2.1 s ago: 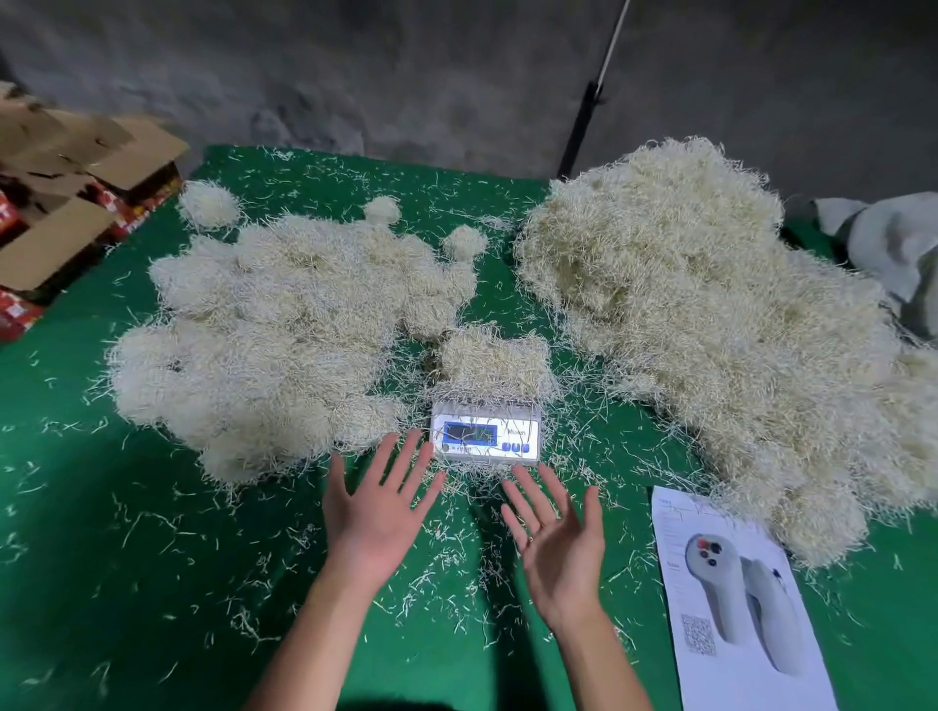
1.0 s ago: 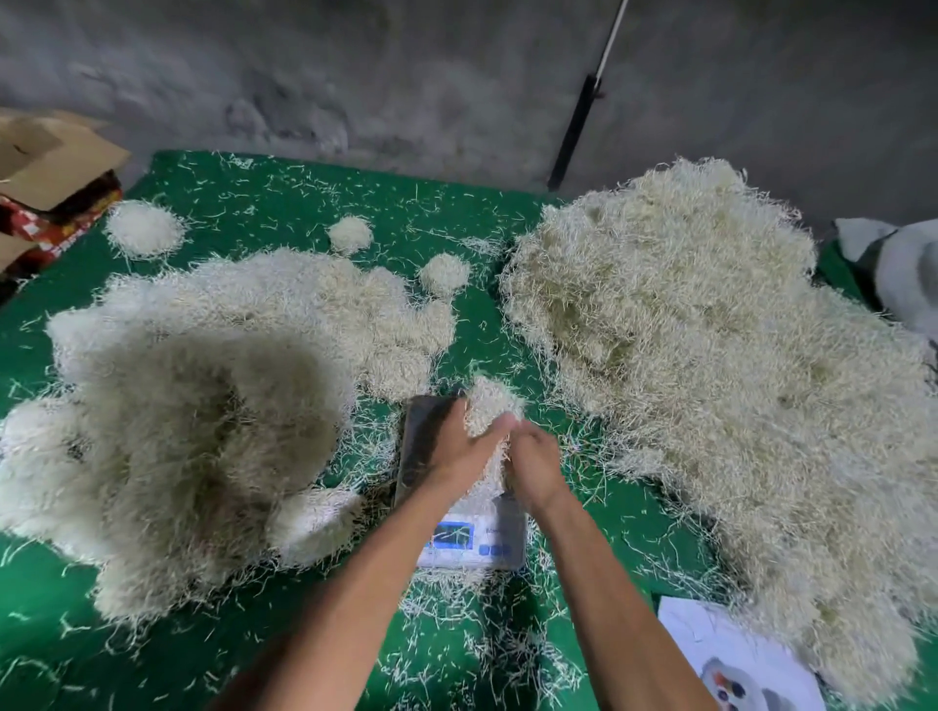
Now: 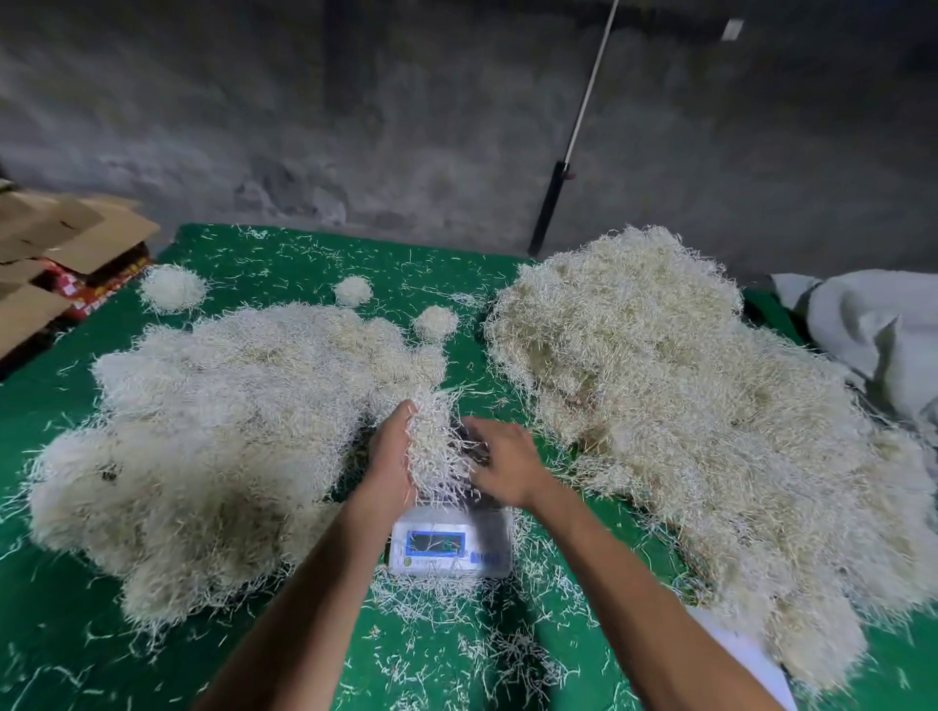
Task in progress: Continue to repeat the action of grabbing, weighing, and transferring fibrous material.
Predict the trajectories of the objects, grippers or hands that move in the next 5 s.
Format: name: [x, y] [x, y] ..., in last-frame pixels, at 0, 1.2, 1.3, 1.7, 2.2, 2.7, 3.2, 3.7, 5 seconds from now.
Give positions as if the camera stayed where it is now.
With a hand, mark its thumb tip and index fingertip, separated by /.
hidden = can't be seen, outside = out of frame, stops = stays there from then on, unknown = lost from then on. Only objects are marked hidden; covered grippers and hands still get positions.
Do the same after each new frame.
clump of pale shredded fibers: [438, 444] [455, 455] [459, 462] [459, 462] [459, 462] [454, 446] [423, 450] [423, 462] [378, 445]
left hand: [419, 398]/[412, 419] [409, 451]/[408, 454] [395, 453]/[397, 461] [341, 494]/[383, 507] [361, 469]/[386, 488] [443, 453]/[442, 450] [424, 434]/[454, 442] [407, 434]/[449, 457] [340, 548]/[392, 556]
right hand: [465, 461]/[466, 425] [488, 460]/[515, 435] [499, 471]/[524, 449] [517, 500]/[540, 482] [535, 486]/[556, 475] [440, 423]/[461, 416] [420, 422]/[415, 401] [427, 450]/[406, 424] [445, 483]/[433, 469]

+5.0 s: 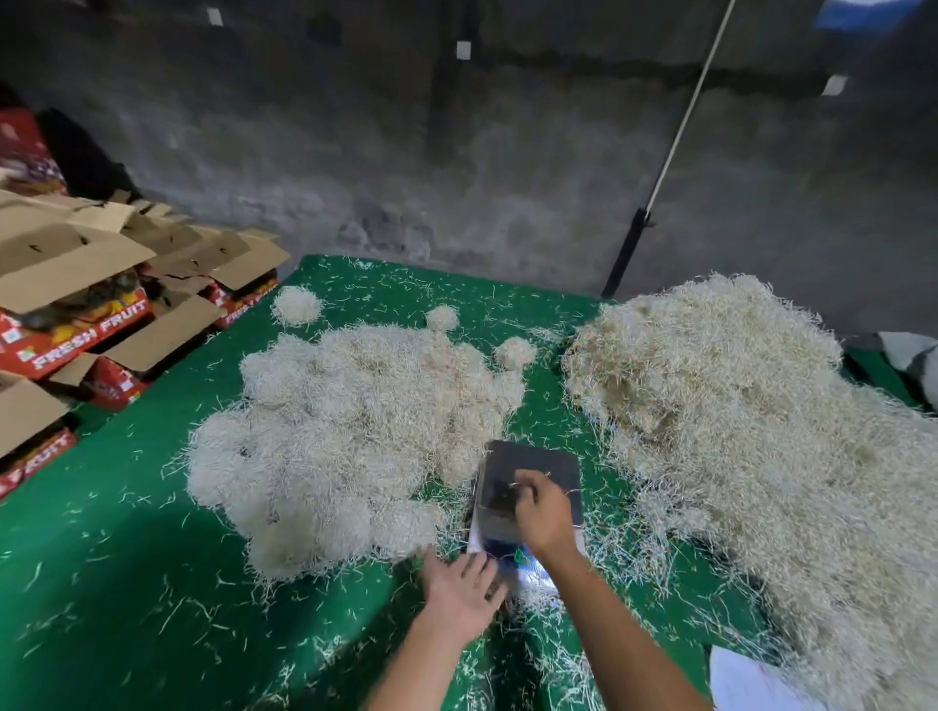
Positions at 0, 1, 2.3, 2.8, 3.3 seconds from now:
clump of pale shredded fibers: hidden hidden [714, 428] [637, 377] [701, 360]
left hand: [431, 536]/[471, 556] [669, 521]/[668, 525] [777, 405]/[717, 392] [665, 351]/[626, 349] [719, 300]/[680, 300]
right hand: [527, 493]/[515, 480] [681, 548]/[671, 548] [766, 440]/[761, 422] [784, 466]/[784, 452] [758, 478]/[772, 433]

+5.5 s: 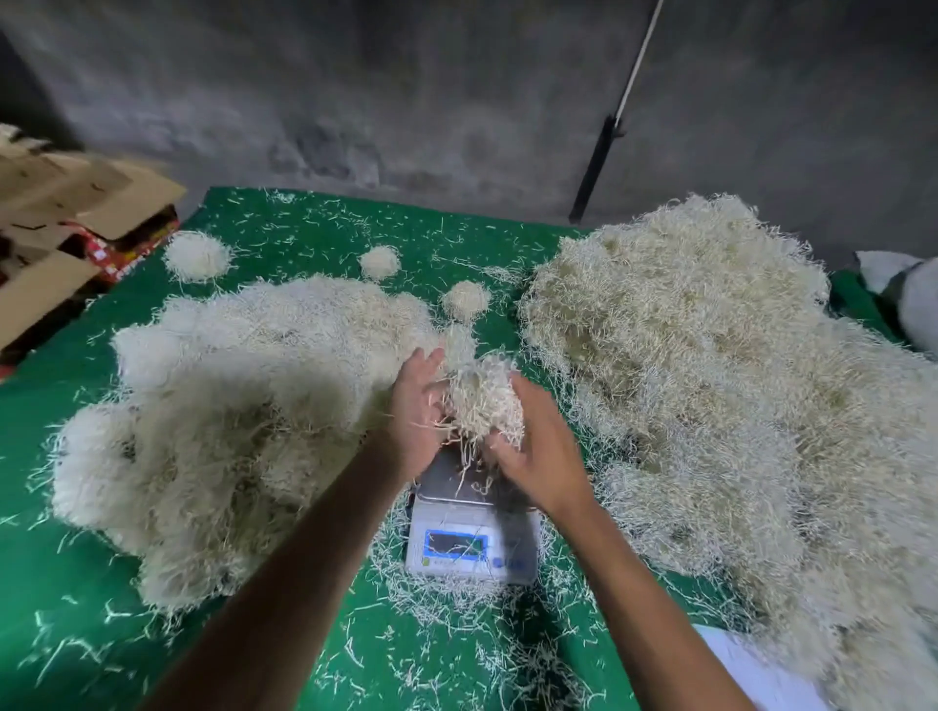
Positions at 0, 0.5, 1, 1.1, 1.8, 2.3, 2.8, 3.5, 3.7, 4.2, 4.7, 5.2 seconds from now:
clump of pale shredded fibers: [481, 402] [485, 448] [485, 448] [485, 448] [489, 431] [516, 426] [512, 429] [436, 436] [453, 442] [491, 428] [480, 455] [480, 455]
left hand: [429, 352]/[452, 355] [410, 437]/[411, 439] [413, 459]/[411, 456] [414, 460]/[412, 457] [498, 396]/[465, 404] [520, 390]/[520, 411] [496, 404]/[501, 409] [427, 437]/[427, 438] [448, 432]/[457, 442] [444, 468]/[438, 451] [417, 475]/[414, 468] [408, 496]/[406, 486]
right hand: [485, 429]/[512, 367] [550, 437]/[561, 426] [563, 449]/[583, 433] [557, 449]/[578, 433] [509, 428]/[512, 432] [546, 363]/[539, 379] [601, 372]/[585, 394] [631, 340]/[624, 377] [573, 385]/[605, 395] [508, 405]/[541, 395] [562, 429]/[550, 444] [554, 451]/[545, 465]

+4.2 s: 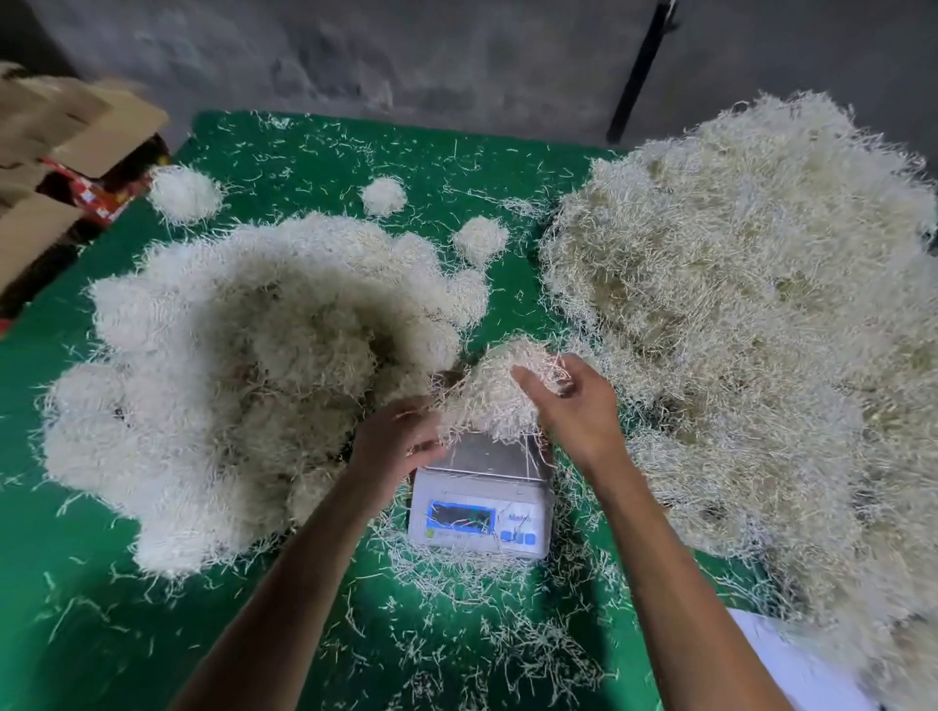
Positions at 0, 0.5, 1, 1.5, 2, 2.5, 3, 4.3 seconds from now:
clump of pale shredded fibers: [501, 390] [488, 419] [488, 419] [488, 419] [470, 400] [493, 406] [434, 407] [488, 421]
left hand: [446, 435]/[441, 414] [416, 443]/[414, 433] [405, 465]/[404, 454] [427, 430]/[424, 429] [456, 348]/[468, 363] [490, 357]/[463, 382] [416, 369]/[393, 399] [412, 383]/[418, 393]
right hand: [519, 367]/[561, 352] [583, 395]/[570, 409] [572, 421]/[562, 433] [545, 377]/[560, 363] [469, 342]/[479, 351] [496, 340]/[501, 362] [580, 297]/[587, 322] [578, 385]/[594, 368]

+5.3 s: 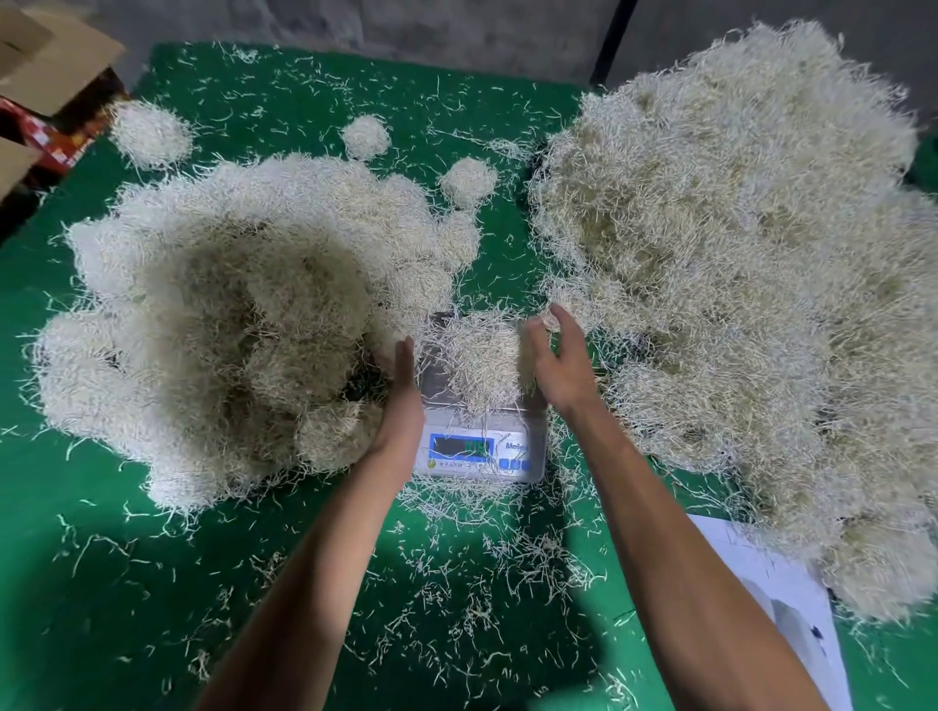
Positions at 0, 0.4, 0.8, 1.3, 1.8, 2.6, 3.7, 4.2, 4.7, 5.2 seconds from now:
clump of pale shredded fibers: [482, 358] [425, 378] [442, 338] [480, 375] [514, 146] [485, 286] stops
clump of pale shredded fibers: hidden hidden hidden hidden hidden hidden [687, 338] [798, 133] outside outside
left hand: [401, 342]/[399, 331] [440, 359]/[453, 367] [479, 351]/[486, 353] [489, 364]/[521, 379] [402, 157]/[487, 197] [502, 332]/[540, 349] [693, 284]/[675, 303] [879, 24]/[784, 34] outside outside
right hand: [529, 315]/[550, 305] [398, 367]/[412, 374] [419, 322]/[416, 293] [494, 341]/[491, 381] [657, 303]/[626, 282] [595, 351]/[608, 331] [651, 367]/[700, 310] [829, 333]/[860, 298] [864, 73]/[863, 84] [766, 200]/[769, 223]

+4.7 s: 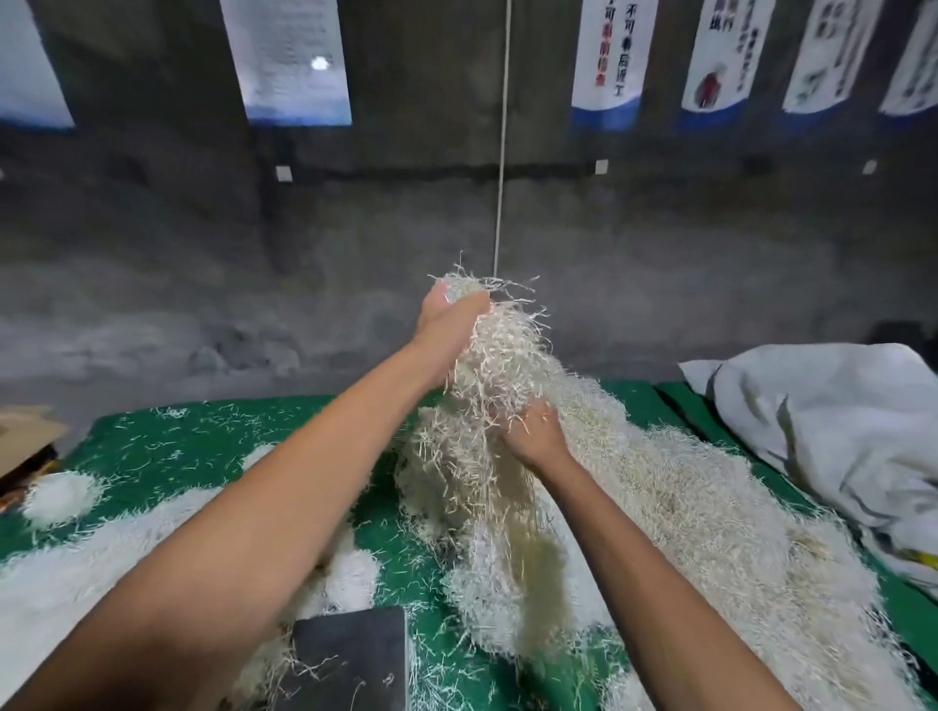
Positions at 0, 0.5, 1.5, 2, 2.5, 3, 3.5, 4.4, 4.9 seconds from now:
clump of pale shredded fibers: [491, 344] [493, 287] [437, 388] [341, 488] [348, 623] [342, 660] [307, 693] [307, 693] [357, 625]
left hand: [492, 299]/[451, 285] [487, 246]/[468, 260] [421, 346]/[405, 353] [334, 453]/[290, 453] [310, 625]/[312, 636] [298, 663]/[280, 669] [199, 704]/[224, 709] [223, 691]/[213, 699] [356, 580]/[350, 602]
right hand: [496, 414]/[511, 412] [502, 478]/[510, 492] [533, 419]/[523, 404] [421, 632]/[428, 629] [383, 610]/[394, 583] [393, 634]/[391, 604] [417, 666]/[425, 623] [399, 659]/[395, 649] [387, 588]/[379, 599]

